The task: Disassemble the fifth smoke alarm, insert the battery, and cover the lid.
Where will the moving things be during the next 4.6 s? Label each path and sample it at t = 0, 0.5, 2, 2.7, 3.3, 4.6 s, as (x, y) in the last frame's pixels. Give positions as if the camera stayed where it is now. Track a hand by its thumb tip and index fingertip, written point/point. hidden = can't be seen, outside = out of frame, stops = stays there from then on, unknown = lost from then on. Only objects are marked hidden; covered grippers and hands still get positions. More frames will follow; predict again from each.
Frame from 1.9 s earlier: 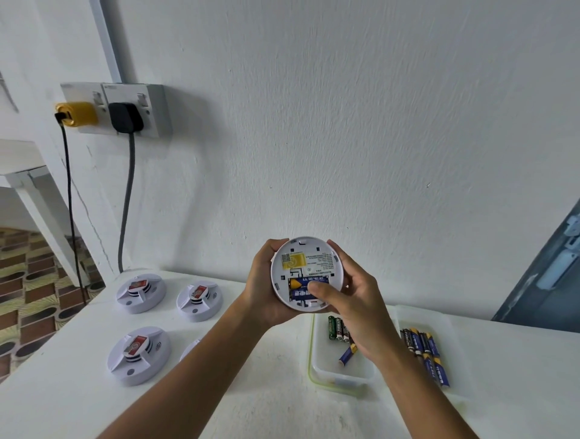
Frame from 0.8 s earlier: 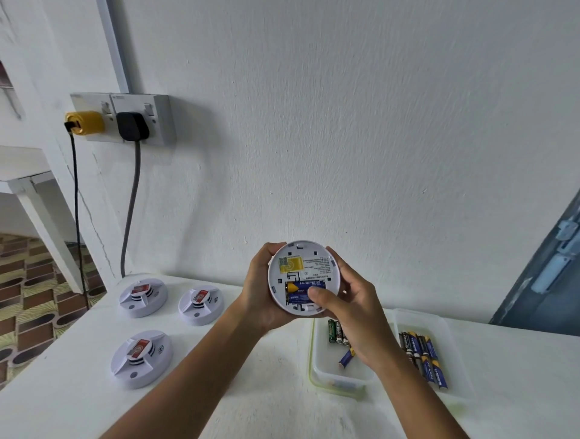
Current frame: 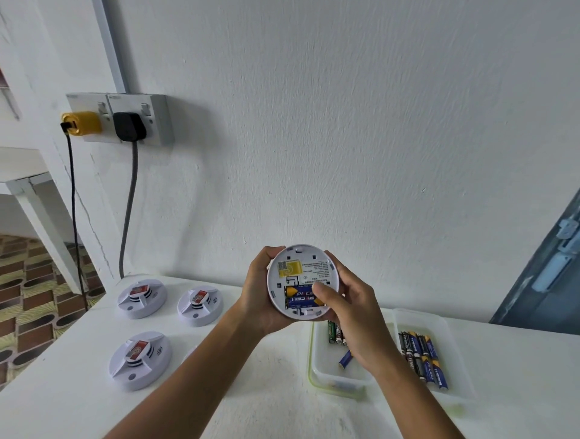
white round smoke alarm: (303, 281) (303, 282) (235, 281) (187, 300) (166, 301) (211, 346)
small white battery cover: hidden hidden (252, 325) (245, 300) (162, 305) hidden
left hand: (284, 252)/(320, 263) (287, 253)/(321, 262) (215, 259)/(246, 261) (173, 276)/(197, 279) (156, 276)/(181, 286) (211, 302)/(216, 285)
right hand: (312, 286)/(315, 254) (314, 281)/(315, 257) (279, 282)/(274, 274) (242, 315)/(259, 288) (162, 305)/(171, 279) (226, 308)/(197, 325)

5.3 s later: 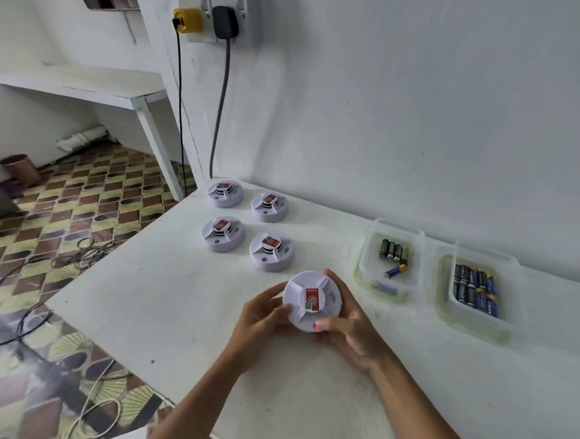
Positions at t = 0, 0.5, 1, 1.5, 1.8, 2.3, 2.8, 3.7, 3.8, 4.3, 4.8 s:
left hand: (292, 306)/(294, 285) (282, 310)/(284, 290) (282, 311)/(283, 292) (278, 312)/(284, 293) (281, 310)/(283, 292) stops
right hand: (315, 328)/(318, 276) (304, 334)/(309, 282) (306, 333)/(307, 284) (308, 329)/(308, 284) (307, 332)/(310, 282) (309, 330)/(310, 280) (308, 329)/(309, 281) (342, 284)/(314, 276) (341, 284)/(313, 276) (338, 289)/(309, 277) (336, 289)/(310, 277)

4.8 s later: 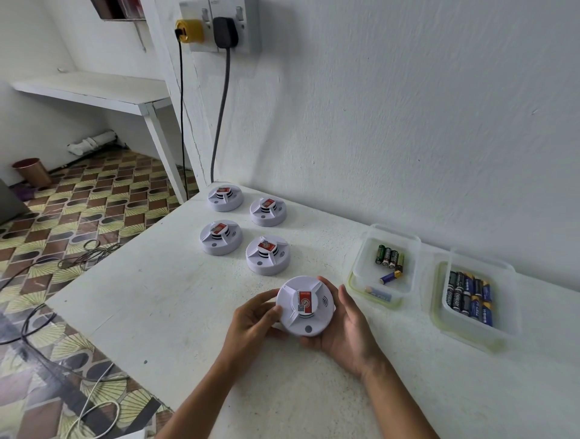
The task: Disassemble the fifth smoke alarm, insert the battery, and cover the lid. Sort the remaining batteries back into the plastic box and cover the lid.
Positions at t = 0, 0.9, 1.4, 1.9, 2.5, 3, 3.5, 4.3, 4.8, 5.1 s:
white round smoke alarm: (305, 306) (305, 306) (306, 306) (307, 306) (313, 306) (309, 234) (327, 239) (315, 233) stops
clear plastic box with a few batteries: (387, 262) (387, 262) (387, 262) (387, 262) (387, 262) (387, 262) (387, 262) (387, 262) (392, 251) (396, 242)
left hand: (279, 306)/(283, 291) (280, 306)/(282, 290) (279, 306)/(283, 292) (280, 304)/(282, 291) (288, 305)/(290, 293) (274, 225)/(285, 222) (265, 223)/(274, 214) (339, 239)/(337, 240) (361, 244)/(365, 240) (366, 224)/(366, 235)
right hand: (333, 289)/(309, 277) (329, 290)/(308, 278) (326, 289)/(307, 278) (326, 288)/(308, 278) (328, 291)/(313, 278) (261, 241)/(295, 208) (293, 237)/(314, 218) (377, 243)/(373, 231) (417, 246)/(432, 233) (432, 253)/(440, 254)

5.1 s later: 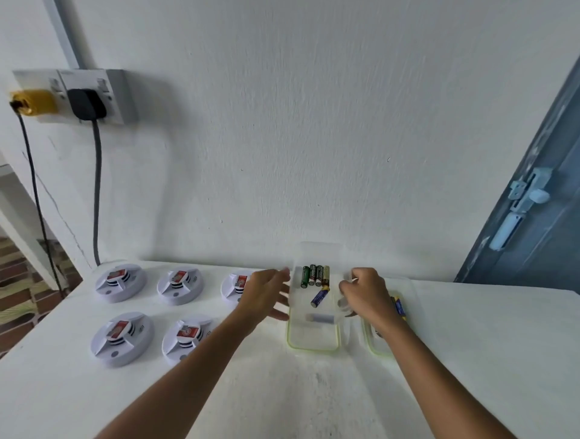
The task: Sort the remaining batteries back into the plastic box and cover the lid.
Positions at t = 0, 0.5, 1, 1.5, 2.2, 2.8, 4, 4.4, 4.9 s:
clear plastic box with a few batteries: (317, 283) (331, 282) (302, 303) (292, 307) (292, 307) (292, 307) (292, 307) (292, 310) (291, 315)
clear lid with green rim: (314, 319) (306, 310) (244, 267) (251, 251) (342, 282) (295, 285) (295, 297) (295, 299) (293, 304)
left hand: (287, 275)/(289, 285) (273, 297)/(272, 305) (220, 242)/(216, 249) (215, 238)/(212, 242) (280, 286)/(281, 306) (270, 284)/(258, 286) (288, 346)/(296, 308) (289, 323)/(287, 307) (286, 337)/(278, 284)
right hand: (350, 287)/(357, 289) (362, 288)/(375, 289) (331, 304)/(333, 310) (315, 274)/(316, 262) (319, 257)/(291, 262) (319, 277)/(325, 260) (292, 341)/(290, 288) (295, 286)/(310, 275) (297, 339)/(317, 301)

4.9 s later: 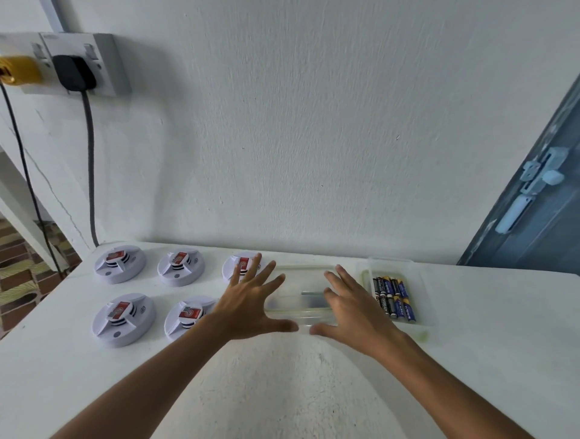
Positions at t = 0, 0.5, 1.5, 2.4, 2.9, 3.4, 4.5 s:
left hand: (294, 324)/(285, 271) (296, 320)/(286, 276) (310, 339)/(302, 277) (306, 336)/(306, 280) (276, 308)/(285, 288) (291, 338)/(278, 296) (316, 344)/(296, 282)
right hand: (306, 326)/(324, 289) (314, 321)/(324, 288) (308, 298)/(312, 284) (303, 332)/(302, 296) (305, 299)/(311, 269) (308, 336)/(312, 281) (315, 303)/(320, 298)

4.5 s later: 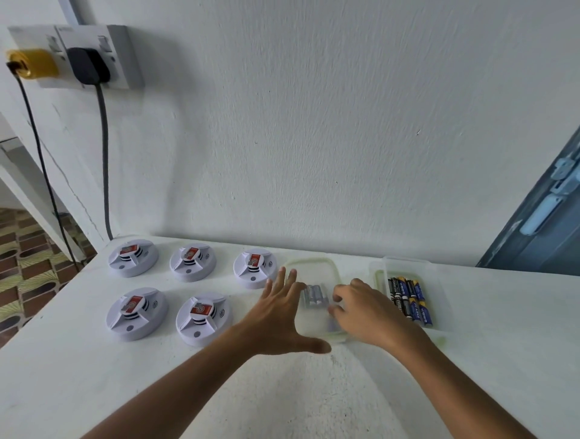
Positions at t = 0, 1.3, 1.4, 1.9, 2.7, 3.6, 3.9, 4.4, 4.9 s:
clear plastic box with a few batteries: (314, 304) (311, 288) (312, 288) (294, 289) stops
clear lid with green rim: (314, 295) (311, 278) (312, 279) (293, 279) stops
clear plastic box full of batteries: (412, 300) (412, 300) (412, 300) (412, 300) (490, 300) (429, 302) (472, 311) stops
clear lid with green rim: (409, 310) (409, 310) (409, 310) (409, 310) (449, 318) (447, 240) (496, 261) (488, 276) (437, 289)
left hand: (328, 345)/(307, 280) (317, 320)/(305, 263) (318, 319)/(306, 262) (348, 274)/(345, 249) (376, 305)/(381, 298) (347, 221)/(356, 217) (401, 277)/(419, 279) (412, 237)/(421, 257) (393, 285)/(361, 271)
right hand: (327, 302)/(332, 298) (318, 316)/(316, 266) (320, 316)/(317, 265) (385, 273)/(385, 256) (481, 295)/(499, 305) (426, 289)/(434, 291) (454, 251)/(421, 261) (452, 261)/(446, 261) (432, 278)/(435, 261)

